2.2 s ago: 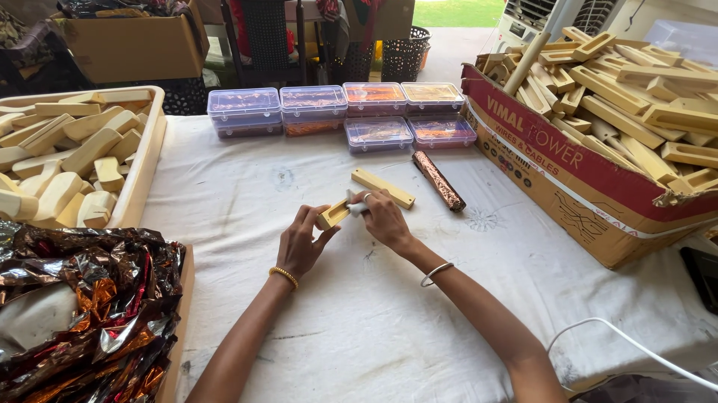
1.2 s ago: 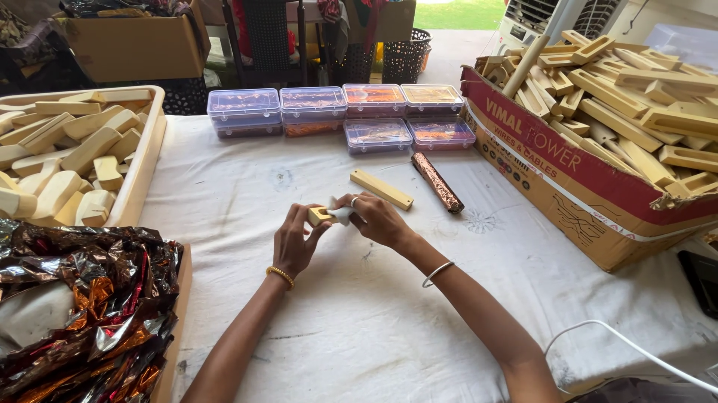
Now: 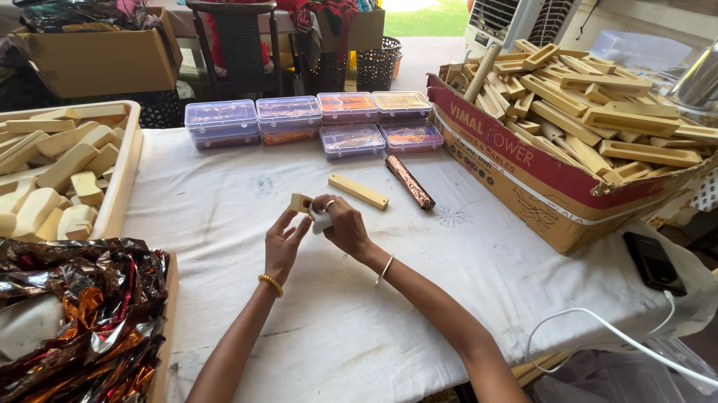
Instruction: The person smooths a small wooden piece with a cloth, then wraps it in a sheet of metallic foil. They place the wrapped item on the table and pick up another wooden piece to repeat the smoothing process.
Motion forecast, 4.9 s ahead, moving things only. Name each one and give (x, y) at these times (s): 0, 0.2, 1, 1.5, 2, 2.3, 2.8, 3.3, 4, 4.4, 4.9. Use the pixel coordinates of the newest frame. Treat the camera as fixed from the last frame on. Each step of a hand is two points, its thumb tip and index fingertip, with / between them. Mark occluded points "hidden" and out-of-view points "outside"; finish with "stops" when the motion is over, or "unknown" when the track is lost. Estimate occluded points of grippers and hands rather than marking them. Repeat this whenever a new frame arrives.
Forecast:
grooved wooden piece: (304, 205) (304, 207) (306, 237) (315, 238) (303, 235) (309, 235) (310, 235) (303, 236) (314, 225) (321, 236) (316, 220)
small grey-white cloth: (321, 221) (324, 212) (311, 210) (324, 197) (310, 206) (316, 200) (315, 200) (310, 208) (327, 201) (331, 212) (309, 226)
left hand: (308, 220)/(299, 205) (325, 234)/(300, 200) (315, 244)/(316, 248) (305, 229)/(319, 249) (311, 231)/(313, 250) (316, 239)/(311, 230) (317, 241)/(308, 227) (314, 238)/(313, 231) (310, 241)/(309, 226) (319, 253)/(317, 233) (317, 240)/(321, 239)
right hand: (318, 221)/(319, 206) (309, 219)/(315, 208) (313, 234)/(298, 213) (319, 217)/(310, 194) (313, 228)/(301, 213) (322, 219)/(313, 201) (323, 217)/(313, 200) (318, 227)/(303, 219) (330, 208)/(330, 193) (338, 202)/(330, 205) (336, 210)/(311, 224)

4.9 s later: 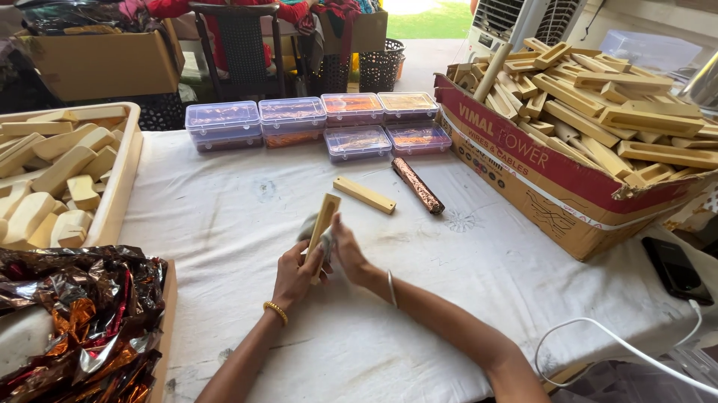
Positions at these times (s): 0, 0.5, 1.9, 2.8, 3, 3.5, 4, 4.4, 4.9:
grooved wooden piece: (322, 227) (344, 234) (344, 238) (333, 218) (330, 215) (333, 233) (323, 235) (314, 238) (315, 238)
small grey-white cloth: (314, 233) (363, 203) (347, 208) (326, 245) (327, 242) (368, 197) (307, 252) (315, 247) (324, 241)
left hand: (323, 248)/(327, 247) (336, 257)/(336, 269) (333, 249)/(332, 281) (321, 245)/(328, 275) (318, 244)/(327, 267) (320, 244)/(316, 256) (292, 233)/(301, 259) stops
right hand: (342, 216)/(317, 232) (370, 177)/(360, 184) (342, 197)/(345, 207) (326, 218)/(314, 231) (313, 220)/(312, 226) (351, 189)/(361, 187) (302, 254)/(301, 247) (305, 251)/(310, 245) (315, 247)/(326, 237)

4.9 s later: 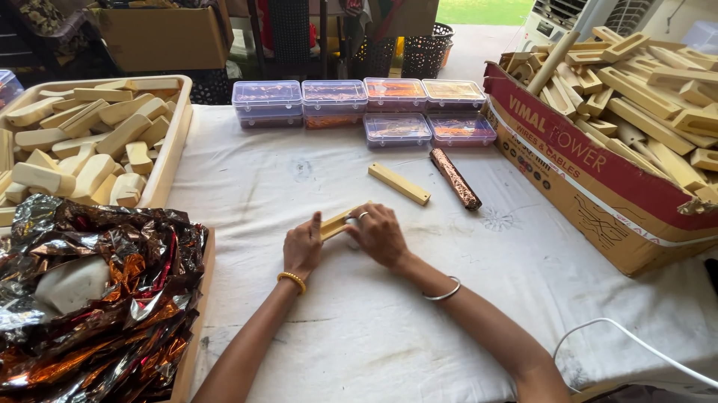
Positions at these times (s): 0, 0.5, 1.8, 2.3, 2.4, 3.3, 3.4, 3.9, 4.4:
small grey-white cloth: (351, 224) (347, 222) (372, 208) (347, 234) (359, 222) (362, 230) (368, 221) (347, 226) (378, 195)
left hand: (320, 215)/(325, 238) (312, 211)/(316, 241) (348, 234)/(338, 224) (333, 231)/(332, 215) (339, 236)/(332, 216) (342, 233)/(350, 217) (336, 230)/(339, 214) (325, 230)/(318, 232) (328, 225)/(316, 228)
right hand: (342, 229)/(354, 220) (356, 225)/(347, 216) (377, 206)/(369, 198) (354, 233)/(342, 218) (366, 223)/(356, 209) (363, 227)/(355, 218) (369, 218)/(364, 209) (353, 227)/(343, 207) (382, 203)/(382, 189)

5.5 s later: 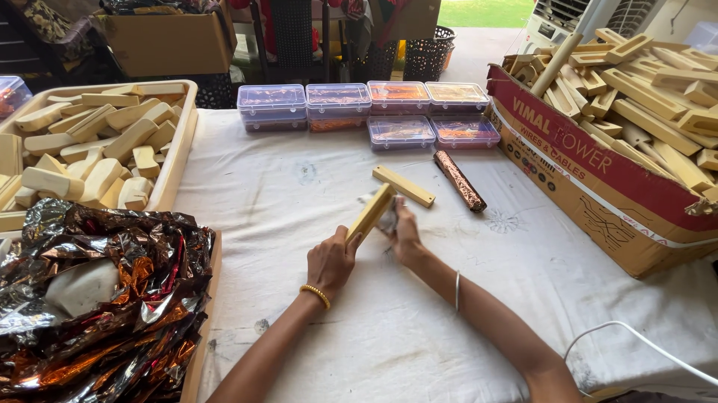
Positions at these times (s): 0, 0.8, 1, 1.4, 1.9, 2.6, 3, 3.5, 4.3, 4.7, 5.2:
grooved wooden piece: (369, 215) (374, 196) (357, 196) (337, 219) (344, 225) (279, 191) (272, 199) stops
grooved wooden piece: (404, 186) (404, 186) (404, 186) (404, 186) (404, 186) (401, 184) (378, 198) (343, 234) (347, 227) (344, 229) (354, 226)
small grey-white cloth: (387, 215) (365, 224) (365, 228) (366, 231) (375, 211) (422, 195) (410, 208) (367, 235) (373, 213) (355, 226) (343, 243)
left hand: (359, 236)/(349, 245) (367, 246)/(362, 247) (340, 221)/(340, 223) (332, 212)/(319, 205) (339, 229)/(331, 225) (289, 210)/(265, 206) (304, 216)/(289, 200) (341, 247)/(330, 230) (345, 241)/(336, 221) (345, 242)/(335, 224) (338, 243)/(335, 225)
right hand: (403, 198)/(381, 195) (367, 211)/(359, 221) (363, 219)/(360, 220) (358, 222)/(360, 226) (365, 215)/(366, 210) (416, 205)/(423, 182) (391, 213)/(396, 197) (349, 241)/(356, 228) (363, 223)/(369, 216) (352, 237)/(351, 226) (343, 249)/(339, 233)

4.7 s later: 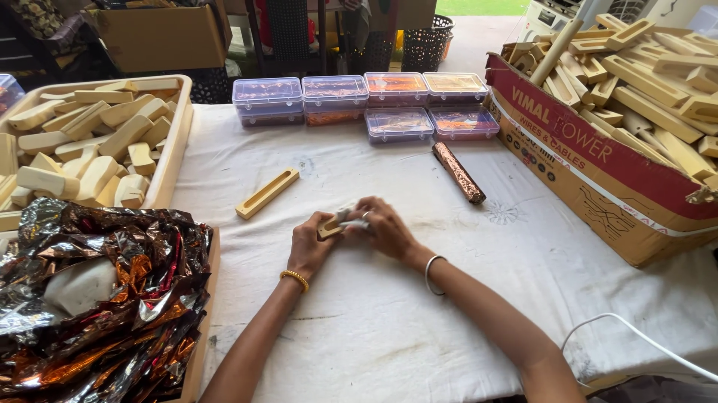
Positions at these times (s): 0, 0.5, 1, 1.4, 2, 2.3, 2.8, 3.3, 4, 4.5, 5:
grooved wooden piece: (341, 222) (351, 219) (348, 218) (356, 216) (355, 214) (348, 214) (354, 211) (353, 212) (349, 204) (355, 214) (350, 215)
small grey-white cloth: (352, 218) (340, 236) (352, 228) (331, 227) (330, 227) (360, 195) (332, 228) (377, 198) (371, 199) (337, 222) (373, 205)
left hand: (342, 235)/(332, 217) (336, 236)/(333, 218) (343, 237)/(336, 217) (336, 235)/(323, 205) (333, 239)/(317, 196) (343, 238)/(329, 200) (331, 234)/(322, 198) (344, 236)/(332, 200) (339, 221)/(334, 210) (337, 220)/(338, 224) (327, 215)/(321, 200)
right hand: (349, 229)/(348, 218) (341, 241)/(336, 226) (352, 229)/(350, 221) (347, 235)/(329, 217) (336, 251)/(323, 215) (370, 217)/(352, 195) (335, 243)/(319, 219) (377, 214)/(376, 193) (375, 205)/(364, 189) (345, 221)/(331, 205) (379, 207)/(374, 193)

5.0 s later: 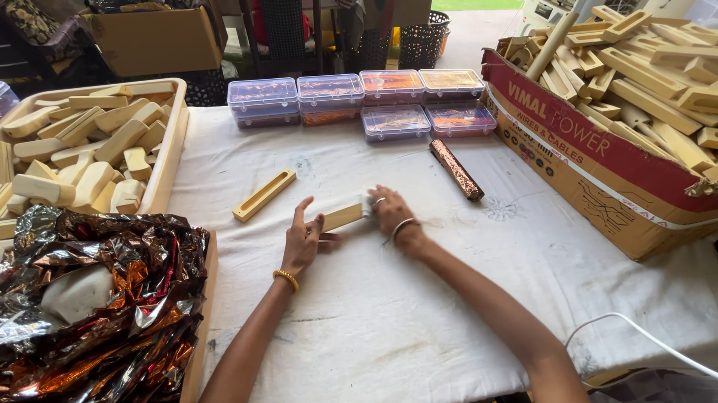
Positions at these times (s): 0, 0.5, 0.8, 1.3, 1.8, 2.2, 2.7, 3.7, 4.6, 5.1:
grooved wooden piece: (346, 215) (339, 214) (346, 212) (345, 215) (353, 210) (350, 214) (345, 220) (349, 220) (342, 199) (350, 202)
small grey-white cloth: (369, 204) (351, 210) (365, 202) (356, 212) (335, 216) (368, 198) (364, 199) (370, 199) (346, 210) (373, 193)
left hand: (323, 215)/(317, 200) (335, 226)/(325, 202) (339, 233)/(331, 206) (341, 230)/(322, 191) (338, 231)/(334, 218) (345, 233)/(337, 224) (345, 232)/(342, 212) (343, 231)/(350, 217) (339, 228)/(328, 216) (332, 223)/(326, 201)
right hand: (376, 205)/(370, 191) (377, 216)/(345, 195) (387, 210)/(368, 188) (364, 210)/(344, 199) (356, 217)/(336, 195) (374, 205)/(361, 188) (368, 209)/(358, 187) (374, 190)/(357, 191) (370, 197)/(353, 193) (380, 195)/(371, 186)

